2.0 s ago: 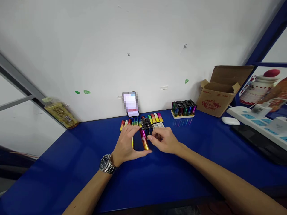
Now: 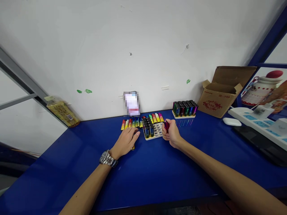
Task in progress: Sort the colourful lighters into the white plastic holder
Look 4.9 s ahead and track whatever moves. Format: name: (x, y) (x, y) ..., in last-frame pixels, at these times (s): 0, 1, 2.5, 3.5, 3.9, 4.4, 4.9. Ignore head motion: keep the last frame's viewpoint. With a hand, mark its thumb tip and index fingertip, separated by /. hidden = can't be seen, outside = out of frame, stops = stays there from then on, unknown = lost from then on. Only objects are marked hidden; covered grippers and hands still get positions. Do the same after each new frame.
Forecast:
magenta and gold lighter: (167, 125) (160, 118) hidden (153, 120) stops
silver and gold lighter: hidden hidden (136, 136) (167, 117) (167, 124) stops
left hand: (139, 133)/(140, 131) (139, 132)/(140, 133) (141, 146)/(138, 127) (136, 130)/(136, 133) (138, 131)/(138, 135) stops
right hand: (165, 119)/(167, 130) (159, 119)/(158, 119) (159, 120)/(157, 121) (162, 115)/(164, 120) (165, 116)/(168, 127) (164, 120)/(166, 130) (165, 119)/(167, 129)

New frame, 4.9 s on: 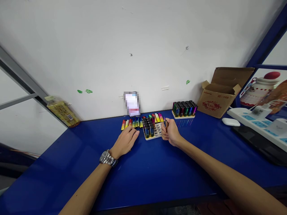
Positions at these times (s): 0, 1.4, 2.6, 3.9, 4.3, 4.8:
silver and gold lighter: (166, 125) (156, 123) hidden (154, 124) stops
metallic gold lighter: hidden (130, 141) (158, 123) (166, 125) (166, 125) (164, 120)
left hand: (138, 132)/(138, 136) (138, 136)/(136, 129) (138, 133)/(136, 121) (136, 130)/(138, 128) stops
right hand: (165, 119)/(167, 129) (156, 124)/(152, 121) (155, 127)/(155, 128) (165, 120)/(167, 129) (165, 120)/(166, 129) (164, 114)/(164, 119)

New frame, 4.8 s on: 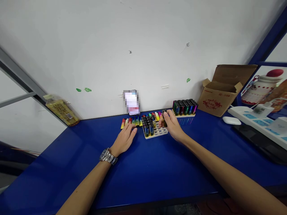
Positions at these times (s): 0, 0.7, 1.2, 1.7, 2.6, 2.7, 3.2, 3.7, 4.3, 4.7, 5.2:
metallic gold lighter: (164, 118) (157, 124) (155, 125) (152, 127) (144, 131) stops
purple-pink and gold lighter: (160, 115) (160, 115) (160, 115) (160, 115) (159, 116) (159, 115) (159, 115) (160, 118) (161, 123) stops
white plastic lighter holder: (155, 130) (155, 130) (155, 130) (152, 133) (144, 137) stops
left hand: (136, 128)/(137, 127) (136, 128)/(137, 127) (136, 129)/(137, 128) (134, 127)/(136, 126) (128, 124)/(131, 128) (128, 125)/(131, 128) (128, 125)/(132, 128) stops
right hand: (164, 113)/(163, 118) (156, 122)/(168, 127) (156, 123)/(158, 126) (157, 127)/(155, 127) (160, 114)/(161, 114) (160, 115)/(161, 115) (158, 114)/(159, 113) unknown

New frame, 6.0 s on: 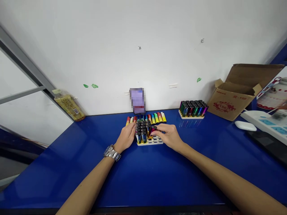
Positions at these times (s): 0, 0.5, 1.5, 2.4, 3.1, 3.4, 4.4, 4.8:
silver and yellow lighter: (163, 117) (163, 117) (163, 117) (165, 116) (166, 124) (166, 125) (149, 137) (150, 137)
left hand: (136, 125)/(139, 127) (132, 120)/(135, 120) (135, 101)/(137, 100) (135, 121)/(136, 120) (137, 126)/(138, 120) stops
right hand: (151, 131)/(153, 137) (152, 130)/(155, 135) (164, 119)/(160, 117) (164, 114)/(163, 119) (165, 117)/(167, 128) (165, 116)/(165, 130) (148, 137)/(148, 142) (163, 118)/(162, 129)

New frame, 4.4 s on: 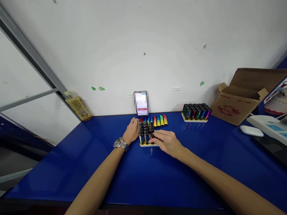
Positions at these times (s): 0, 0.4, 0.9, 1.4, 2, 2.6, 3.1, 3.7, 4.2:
red and yellow lighter: (165, 119) (165, 119) (167, 121) (171, 118) (171, 127) (172, 126) (171, 126) (165, 124) (158, 127)
right hand: (150, 138)/(151, 143) (166, 121)/(164, 131) (167, 122)/(167, 123) (168, 118)/(168, 117) (170, 120)/(172, 130) (171, 120)/(172, 130) (170, 120)/(172, 129) (167, 119)/(165, 123) (159, 124)/(157, 124)

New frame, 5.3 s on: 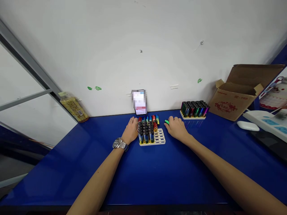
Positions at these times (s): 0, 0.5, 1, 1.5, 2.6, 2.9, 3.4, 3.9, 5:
green and yellow lighter: (167, 122) (169, 119) (172, 123) (173, 122) (168, 121) (160, 128) (158, 128) stops
blue and yellow lighter: (157, 119) (157, 119) (157, 119) (157, 119) (157, 119) (157, 119) (157, 119) (157, 119) (170, 120)
right hand: (166, 124)/(169, 122) (164, 117)/(167, 122) (171, 112)/(173, 128) (171, 116)/(174, 126) (162, 120)/(163, 123) (159, 126)/(157, 126) (156, 128)/(161, 132) (161, 121)/(159, 119) (167, 113)/(167, 120)

